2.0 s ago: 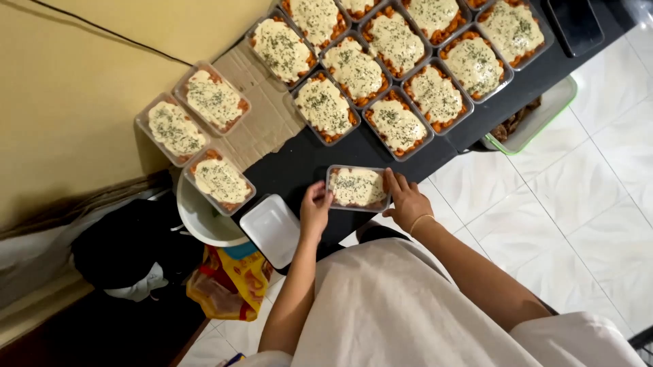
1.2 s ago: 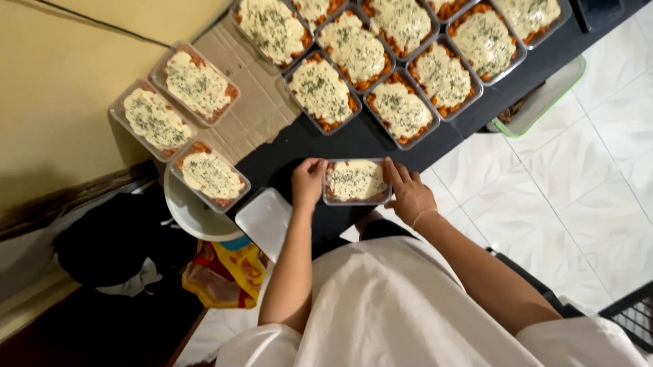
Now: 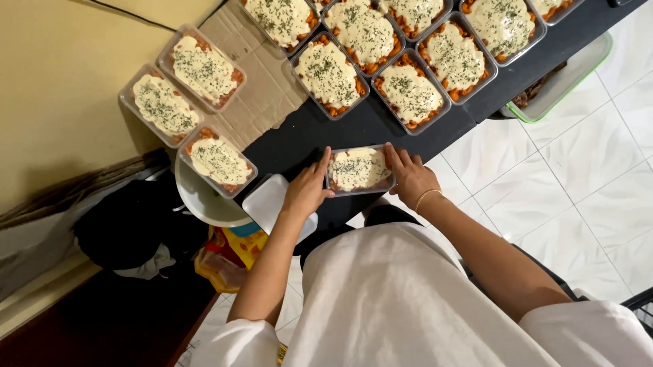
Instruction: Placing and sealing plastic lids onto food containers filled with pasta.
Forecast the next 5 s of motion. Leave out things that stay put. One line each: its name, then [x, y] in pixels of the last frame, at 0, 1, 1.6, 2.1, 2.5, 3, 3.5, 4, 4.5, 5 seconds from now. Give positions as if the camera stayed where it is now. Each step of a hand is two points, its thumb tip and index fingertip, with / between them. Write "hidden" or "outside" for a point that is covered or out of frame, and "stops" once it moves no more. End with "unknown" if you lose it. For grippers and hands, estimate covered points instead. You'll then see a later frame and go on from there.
lidded pasta container: [360, 169] [364, 169] [360, 169] [330, 163] [254, 133] [250, 135] [239, 139] [288, 143] [337, 163] [334, 158]
left hand: [333, 196]/[327, 147] [347, 198]/[343, 146] [326, 176]/[328, 172] [298, 156]/[295, 152] [235, 214]/[232, 201] [234, 233]/[236, 222] [237, 240]/[238, 227] [283, 204]/[285, 195] [341, 200]/[337, 197] [338, 195]/[340, 196]
right hand: [393, 195]/[389, 145] [386, 195]/[383, 145] [393, 172]/[394, 166] [357, 168]/[363, 171] [284, 151]/[289, 158] [294, 142]/[294, 146] [275, 153]/[283, 134] [321, 161]/[327, 151] [374, 180]/[373, 177] [372, 174]/[373, 171]

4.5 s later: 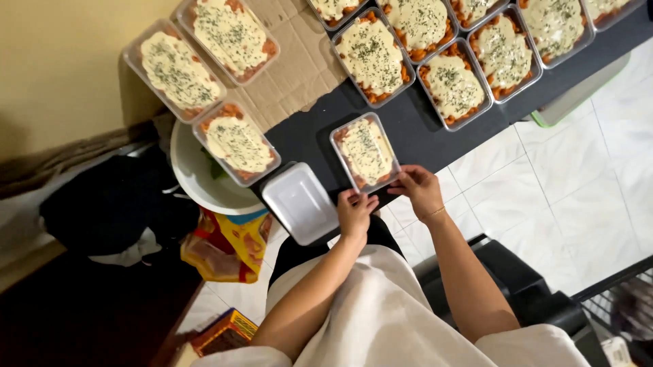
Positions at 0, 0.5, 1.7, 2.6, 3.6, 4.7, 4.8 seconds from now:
lidded pasta container: [365, 153] [363, 147] [368, 155] [282, 106] stops
clear plastic lid: hidden hidden hidden hidden [301, 204] [317, 206] [303, 205]
left hand: [363, 192]/[356, 188] [361, 187]/[361, 188] [364, 202]/[359, 135] [303, 132]/[278, 135] [273, 188]/[264, 169] [279, 205]/[278, 197] [260, 214]/[260, 207]
right hand: [401, 173]/[400, 169] [401, 166]/[400, 163] [407, 179]/[366, 136] [315, 108]/[298, 91] [293, 247]/[279, 205] [476, 115]/[479, 113] [475, 121]/[477, 120]

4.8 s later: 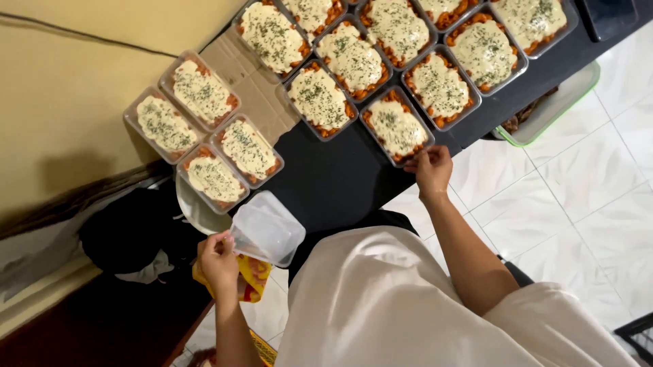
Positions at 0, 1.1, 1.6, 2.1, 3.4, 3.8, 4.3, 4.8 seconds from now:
pasta container: [397, 126] [370, 167] [370, 167] [368, 164] [368, 179] [367, 179] [370, 178] [363, 185]
clear plastic lid: [267, 229] [309, 212] [376, 171] [369, 164] [369, 178] [367, 178] [370, 177] [362, 184]
left hand: [228, 238]/[228, 231] [265, 208]/[263, 205] [350, 165]/[351, 156] [334, 157]/[332, 152] [333, 167]/[333, 163] [330, 171]/[332, 170] [363, 208]/[346, 163] [312, 198]/[291, 177]
right hand: [425, 151]/[428, 150] [407, 202]/[407, 192] [412, 179]/[413, 171] [404, 171]/[404, 170] [400, 194]/[402, 187] [399, 189]/[403, 186] [394, 206]/[378, 161] [381, 211]/[381, 164]

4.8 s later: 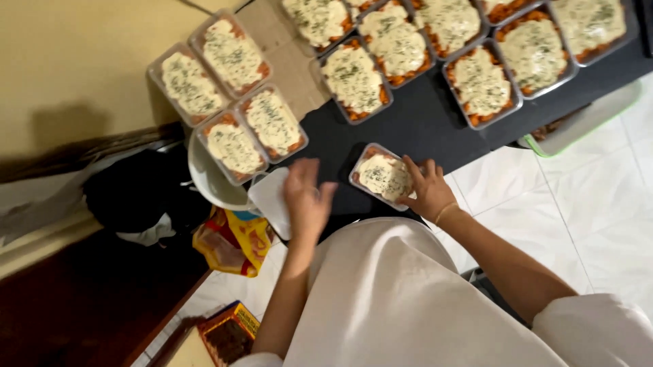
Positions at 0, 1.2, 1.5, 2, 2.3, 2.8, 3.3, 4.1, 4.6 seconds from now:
pasta container: [385, 176] [316, 180] stops
pasta container: [355, 80] [355, 80] [355, 80] [355, 80] [355, 80] [364, 105] [388, 137] [382, 136] [391, 146]
clear plastic lid: [385, 175] [316, 179] stops
clear plastic lid: hidden [279, 205] [300, 199] [345, 167] [337, 170] [352, 164] [391, 148] [382, 137] [390, 146]
left hand: [334, 183]/[316, 159] [247, 212]/[248, 202] [254, 201]/[251, 194] [305, 166]/[300, 159] [301, 174]/[295, 169] [309, 166]/[304, 158] [362, 131]/[360, 124] [350, 120]/[349, 116] [356, 139]/[354, 133]
right hand: [398, 205]/[406, 158] [337, 197]/[342, 176] [346, 198]/[341, 189] [394, 163]/[387, 159] [386, 112]/[384, 109] [391, 131]/[394, 126] [424, 164]/[425, 154] [415, 153]/[416, 147] [426, 154]/[425, 151]

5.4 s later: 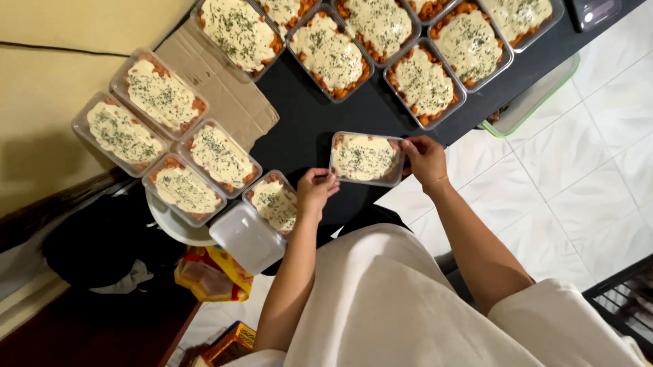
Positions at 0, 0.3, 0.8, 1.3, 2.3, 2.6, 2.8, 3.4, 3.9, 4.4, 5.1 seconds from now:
pasta container: [366, 159] [366, 156] [362, 157] [355, 161] [351, 169] [351, 170] [352, 168] [349, 172] [353, 167] [361, 162] [329, 164]
clear plastic lid: [366, 158] [366, 155] [362, 155] [353, 160] [348, 170] [348, 170] [349, 169] [347, 172] [352, 167] [360, 161] [328, 163]
left hand: [333, 174]/[328, 170] [332, 135]/[331, 131] [327, 137]/[327, 137] [324, 179]/[318, 174] [328, 189]/[329, 188] [329, 188]/[328, 186] [328, 187]/[329, 185] [325, 187]/[325, 185] [327, 183]/[324, 185] [324, 177]/[326, 179] [306, 189]/[290, 186]
right hand: [401, 141]/[402, 144] [398, 177]/[399, 169] [394, 172]/[397, 167] [540, 102]/[557, 90] [585, 35]/outside [589, 54]/[608, 24] [584, 35]/[599, 2] [562, 87]/[561, 76] [574, 69]/[583, 50] [463, 148]/[446, 142] [367, 169]/[359, 158]

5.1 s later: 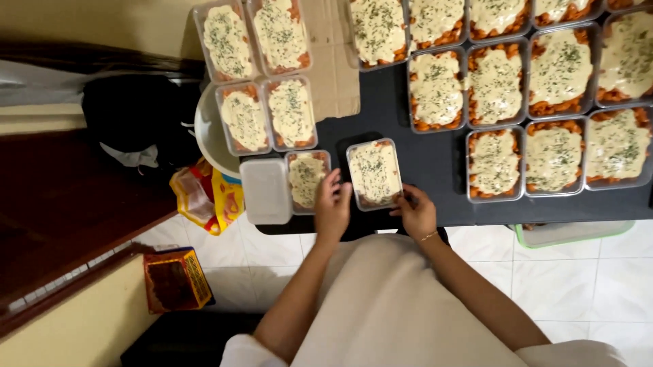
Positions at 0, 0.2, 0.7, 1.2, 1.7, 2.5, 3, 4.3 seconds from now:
pasta container: [374, 174] [357, 178] [355, 170] stops
pasta container: [495, 163] [495, 163] [495, 163] [495, 163] [495, 163] [495, 163] [492, 152] [455, 188]
clear plastic lid: [374, 173] [357, 177] [355, 169] stops
clear plastic lid: hidden hidden hidden [242, 214] [416, 199] [503, 159] [503, 153] [462, 187]
left hand: [346, 183]/[333, 171] [267, 187]/[248, 175] [290, 206]/[250, 178] [307, 223]/[265, 194] [380, 212]/[370, 180] [496, 137]/[501, 130] [493, 132]/[493, 122] [429, 167]/[422, 167]
right hand: [401, 199]/[400, 186] [380, 206]/[382, 191] [396, 189]/[402, 173] [425, 104]/[423, 117] [459, 204]/[463, 198] [523, 191]/[526, 186] [516, 184]/[514, 187] [504, 201]/[500, 204]

